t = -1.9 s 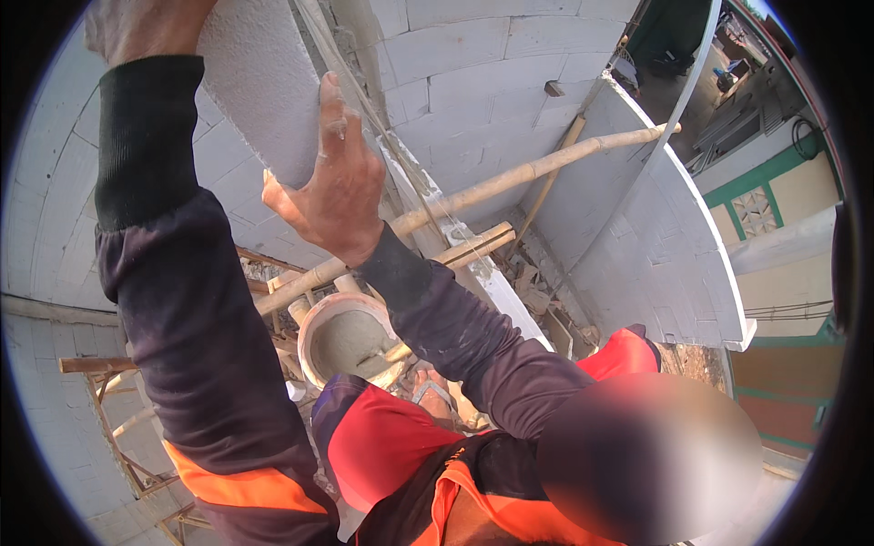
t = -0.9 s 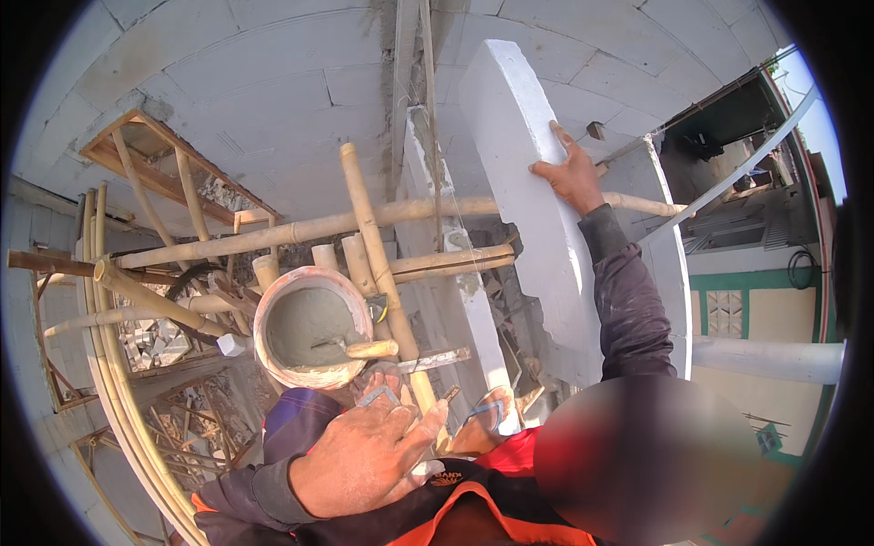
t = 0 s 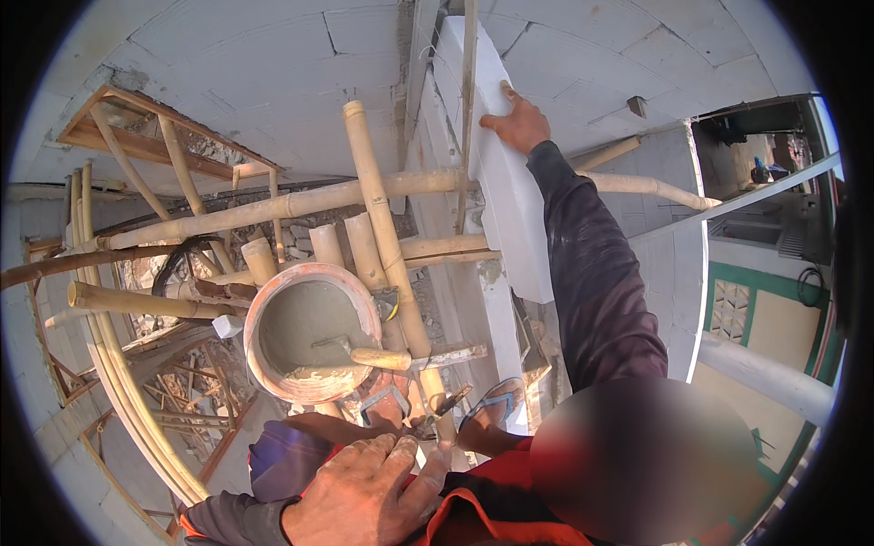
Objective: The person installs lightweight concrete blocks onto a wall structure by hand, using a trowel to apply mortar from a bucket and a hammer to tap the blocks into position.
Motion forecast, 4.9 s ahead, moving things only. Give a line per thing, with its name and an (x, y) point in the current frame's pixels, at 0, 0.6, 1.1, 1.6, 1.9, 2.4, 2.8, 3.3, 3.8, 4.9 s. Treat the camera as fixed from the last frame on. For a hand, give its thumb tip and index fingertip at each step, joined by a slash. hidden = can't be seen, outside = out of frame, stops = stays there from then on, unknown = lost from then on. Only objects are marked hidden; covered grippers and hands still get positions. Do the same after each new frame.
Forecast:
white lightweight concrete block: (500, 164) (495, 160) (492, 154) (487, 158) (486, 160) (498, 171) (483, 153) (477, 139) (481, 147) (494, 193)
left hand: (422, 499)/(437, 444) (411, 493)/(422, 440) (411, 495)/(420, 439) (414, 484)/(428, 424) (423, 479)/(442, 418) (456, 477)/(469, 404) (444, 257)/(425, 228) (494, 168)/(439, 157) (485, 155)/(464, 144) (485, 152)/(474, 150)
right hand: (483, 123)/(506, 85) (466, 111)/(494, 77) (468, 112)/(493, 79) (463, 117)/(486, 83) (460, 116)/(482, 83) (483, 110)/(500, 95) (502, 215)/(518, 201) (498, 216)/(515, 202) (498, 217)/(515, 201) (437, 417)/(436, 408)

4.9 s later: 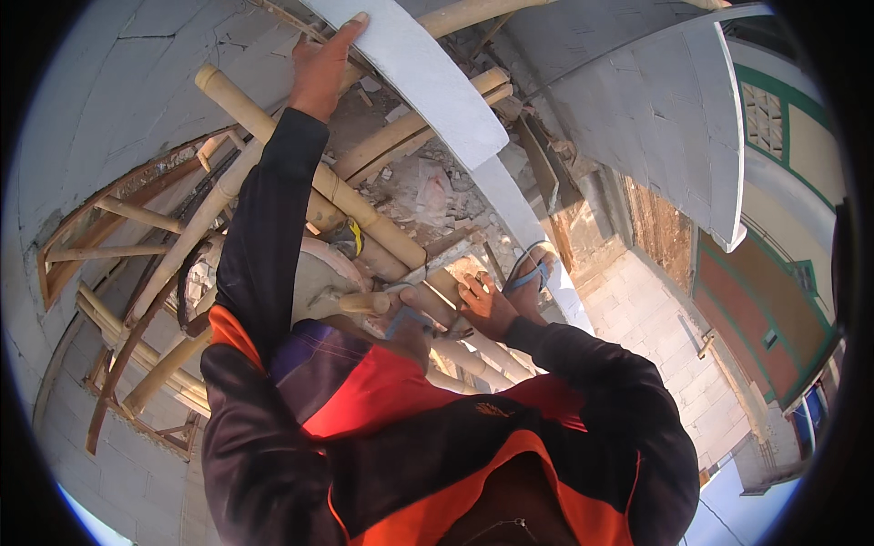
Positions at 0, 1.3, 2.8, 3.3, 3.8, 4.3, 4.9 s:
white lightweight concrete block: (407, 57) (367, 17) (369, 12) (336, 1) outside (359, 33) (355, 33)
claw hammer with green and black handle: (467, 314) (521, 115) outside outside outside (555, 242) (497, 223)
left hand: (361, 22)/(358, 22) (369, 24)/(341, 27) (383, 24)/(359, 23) (371, 27)/(353, 24) (365, 27)/(351, 24) (346, 28)/(336, 29) (344, 29)/(333, 34)
right hand: (466, 313)/(463, 303) (525, 178)/(533, 143) outside outside outside (554, 259)/(538, 267) (487, 223)/(476, 236)

